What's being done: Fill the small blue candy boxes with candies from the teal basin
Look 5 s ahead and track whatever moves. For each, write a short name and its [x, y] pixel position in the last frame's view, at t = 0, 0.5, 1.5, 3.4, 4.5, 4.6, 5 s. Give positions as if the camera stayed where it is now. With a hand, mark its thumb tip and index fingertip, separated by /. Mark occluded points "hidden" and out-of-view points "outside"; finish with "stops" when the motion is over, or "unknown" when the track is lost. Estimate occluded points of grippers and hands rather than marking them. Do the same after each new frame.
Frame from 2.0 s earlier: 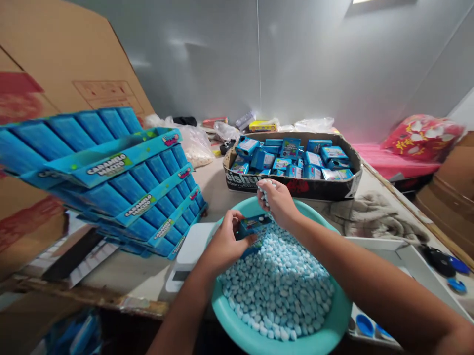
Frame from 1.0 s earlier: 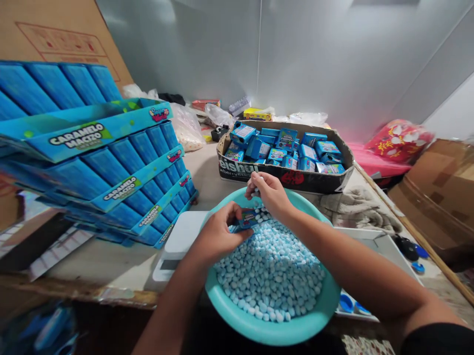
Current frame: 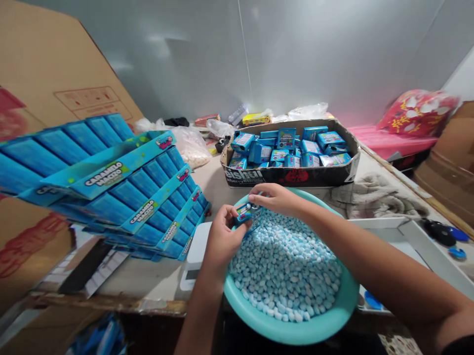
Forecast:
small blue candy box: [244, 212] [244, 215] [244, 215] [204, 234] stops
right hand: [247, 201]/[250, 204] [252, 205]/[250, 203] [255, 213]/[240, 202] [263, 221]/[262, 221] [257, 250]/[261, 242] [259, 258]/[261, 245] [264, 263]/[258, 244]

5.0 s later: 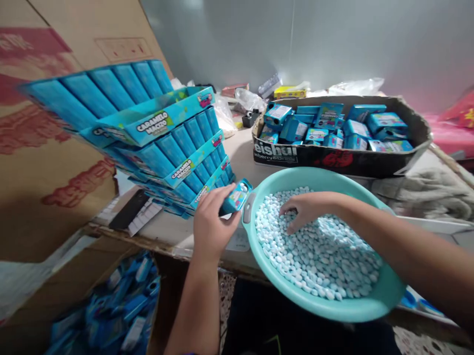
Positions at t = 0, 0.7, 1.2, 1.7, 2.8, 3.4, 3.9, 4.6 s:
small blue candy box: [236, 197] [255, 203] [226, 205] [232, 207] stops
left hand: [236, 207]/[235, 187] [242, 212]/[263, 193] [226, 212]/[225, 195] [205, 232]/[199, 219] [208, 246]/[211, 246] [214, 256]/[212, 259] [286, 217]/[298, 208] [285, 213]/[284, 200]
right hand: [288, 236]/[280, 218] [284, 232]/[279, 217] [285, 232]/[279, 215] [290, 229]/[284, 218] [293, 237]/[286, 220] [291, 229]/[291, 223] [287, 214]/[279, 210] [284, 204]/[270, 187]

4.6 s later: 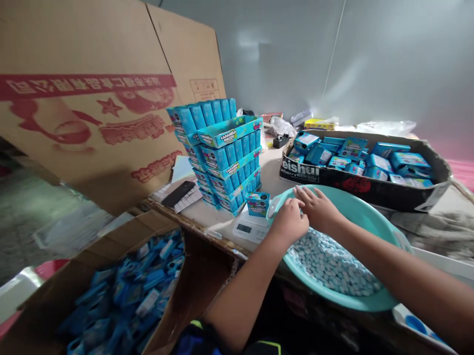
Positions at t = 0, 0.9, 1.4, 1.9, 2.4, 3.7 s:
small blue candy box: [258, 204] [252, 201] [276, 197] [261, 193] [255, 202] [254, 206]
left hand: [303, 214]/[303, 205] [265, 199]/[235, 181] [277, 202]/[290, 172] [271, 195]/[265, 171] [264, 200]/[259, 190] unknown
right hand: [303, 210]/[292, 194] [297, 203]/[287, 193] [298, 204]/[291, 188] stops

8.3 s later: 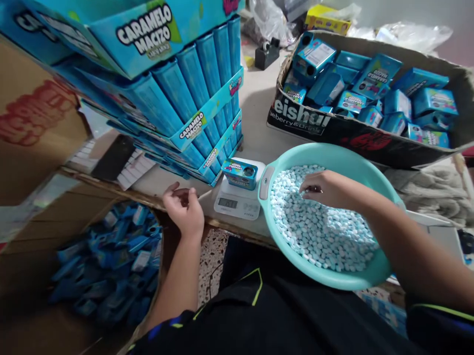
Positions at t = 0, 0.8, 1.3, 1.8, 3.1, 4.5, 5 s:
small blue candy box: [240, 174] [240, 174] [240, 174] [240, 174] outside outside outside
small blue candy box: hidden hidden hidden hidden hidden [373, 116] [342, 181]
thin wooden stick: [203, 195] [200, 196] [198, 197] [206, 195] hidden [104, 28] hidden
left hand: [193, 190]/[177, 185] [192, 189]/[182, 185] [187, 189]/[179, 183] [195, 189]/[187, 183] [134, 59]/[106, 77] [117, 50]/[99, 56] [361, 158]/[338, 138]
right hand: [303, 196]/[300, 199] [250, 169]/[246, 178] [291, 154]/[274, 160] unknown

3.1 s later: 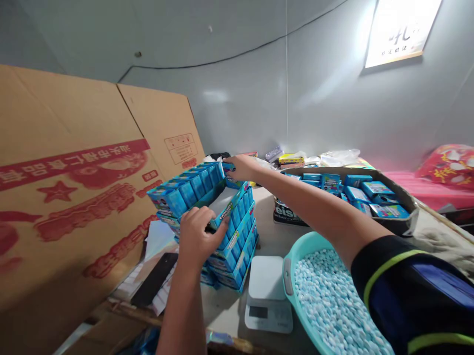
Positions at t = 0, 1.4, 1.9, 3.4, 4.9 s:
small blue candy box: hidden [347, 208] [344, 260] [324, 233] [333, 264]
left hand: [229, 219]/[218, 227] [230, 221]/[221, 222] [344, 242]/[330, 228] [322, 242]/[306, 227] [342, 276]/[341, 252]
right hand: [230, 173]/[223, 162] [338, 201]/[349, 207] [361, 251]/[362, 247] [347, 307]/[328, 284] [350, 232]/[354, 235]

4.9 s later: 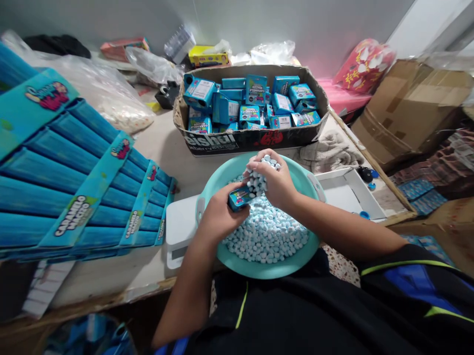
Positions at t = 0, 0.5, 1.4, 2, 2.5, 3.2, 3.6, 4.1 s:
right hand: [250, 163]/[258, 163] [258, 156]/[258, 171] [262, 149]/[260, 174] [261, 147]/[261, 173] [254, 157]/[256, 181] [256, 166]/[234, 178] [251, 178]/[224, 165] [249, 177]/[243, 173]

